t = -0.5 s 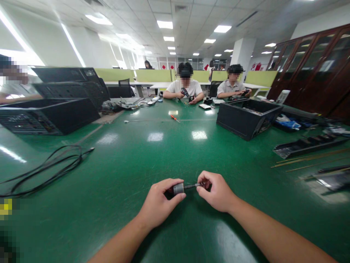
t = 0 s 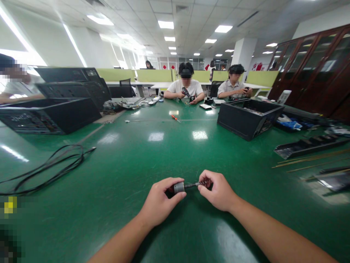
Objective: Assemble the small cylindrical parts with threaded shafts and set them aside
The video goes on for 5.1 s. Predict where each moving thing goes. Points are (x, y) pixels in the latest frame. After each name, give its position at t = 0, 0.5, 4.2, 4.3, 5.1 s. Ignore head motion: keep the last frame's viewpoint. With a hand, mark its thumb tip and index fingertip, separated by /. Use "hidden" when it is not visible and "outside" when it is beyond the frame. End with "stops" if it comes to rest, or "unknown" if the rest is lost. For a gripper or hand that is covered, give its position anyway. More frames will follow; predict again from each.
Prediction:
small metal cylinder with threaded shaft: hidden hidden hidden (139, 189) (185, 192)
right hand: (200, 187)/(201, 187) (205, 181)/(207, 183) (194, 201)/(187, 192) (196, 198)/(191, 182) (196, 203)/(191, 189)

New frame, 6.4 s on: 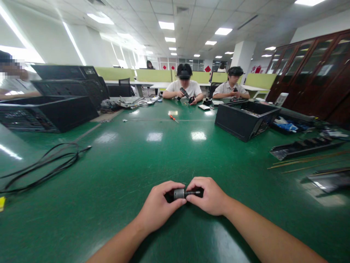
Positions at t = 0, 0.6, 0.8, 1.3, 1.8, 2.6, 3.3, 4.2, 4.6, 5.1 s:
small metal cylinder with threaded shaft: (180, 194) (180, 193) (180, 193) (180, 193) (179, 191) (176, 188) stops
left hand: (185, 200)/(186, 190) (184, 200)/(186, 190) (184, 199)/(186, 189) (184, 199)/(185, 189) (183, 198)/(184, 188) (180, 195)/(181, 184) (179, 192)/(179, 181) stops
right hand: (188, 199)/(188, 196) (189, 198)/(189, 196) (189, 198)/(189, 195) (190, 197)/(190, 195) (190, 196)/(190, 194) (189, 189)/(189, 191) (190, 187)/(190, 191) (191, 184)/(192, 191) stops

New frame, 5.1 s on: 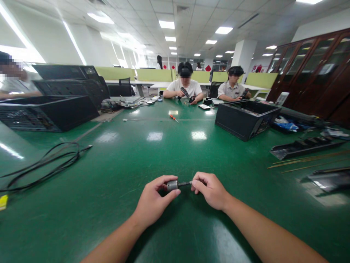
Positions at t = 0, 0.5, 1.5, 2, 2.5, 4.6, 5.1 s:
small metal cylinder with threaded shaft: (173, 186) (172, 185) hidden hidden (51, 221) hidden hidden
right hand: (192, 182)/(194, 190) (204, 172)/(205, 182) (206, 165)/(209, 178) (205, 165)/(208, 178) (192, 188)/(187, 190) (189, 200)/(182, 195) (189, 202)/(183, 195)

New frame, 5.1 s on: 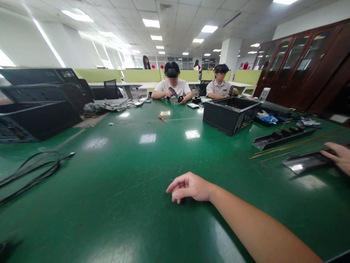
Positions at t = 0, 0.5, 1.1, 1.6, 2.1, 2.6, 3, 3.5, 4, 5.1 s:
small metal cylinder with threaded shaft: hidden (105, 187) (165, 183) (169, 186) stops
right hand: (172, 199)/(167, 194) (184, 168)/(179, 163) (187, 182)/(177, 170) (180, 193)/(175, 185) (178, 192)/(175, 184) (177, 189)/(175, 188) (177, 189)/(176, 188) (178, 188)/(177, 187) (178, 188)/(178, 187) (180, 185)/(180, 184)

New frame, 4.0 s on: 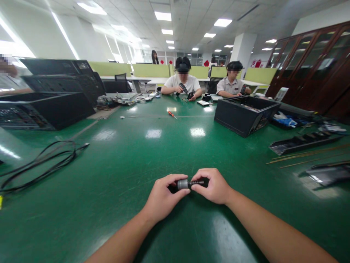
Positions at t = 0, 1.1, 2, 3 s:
right hand: (193, 187)/(192, 186) (194, 184)/(194, 183) (196, 182)/(197, 183) (198, 180)/(200, 180)

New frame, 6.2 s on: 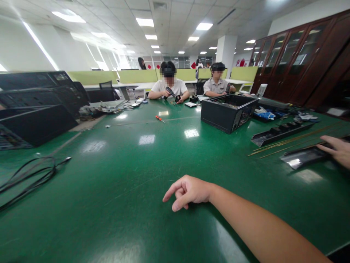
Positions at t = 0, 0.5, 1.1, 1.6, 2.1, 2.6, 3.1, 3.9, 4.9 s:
small metal cylinder with threaded shaft: hidden hidden (143, 196) (164, 190) stops
right hand: (172, 215)/(163, 203) (171, 218)/(163, 205) (182, 168)/(176, 177) (177, 176)/(175, 179) (174, 192)/(172, 185) (173, 194)/(172, 190) (174, 193)/(174, 190) (174, 192)/(176, 190) (174, 191)/(177, 188)

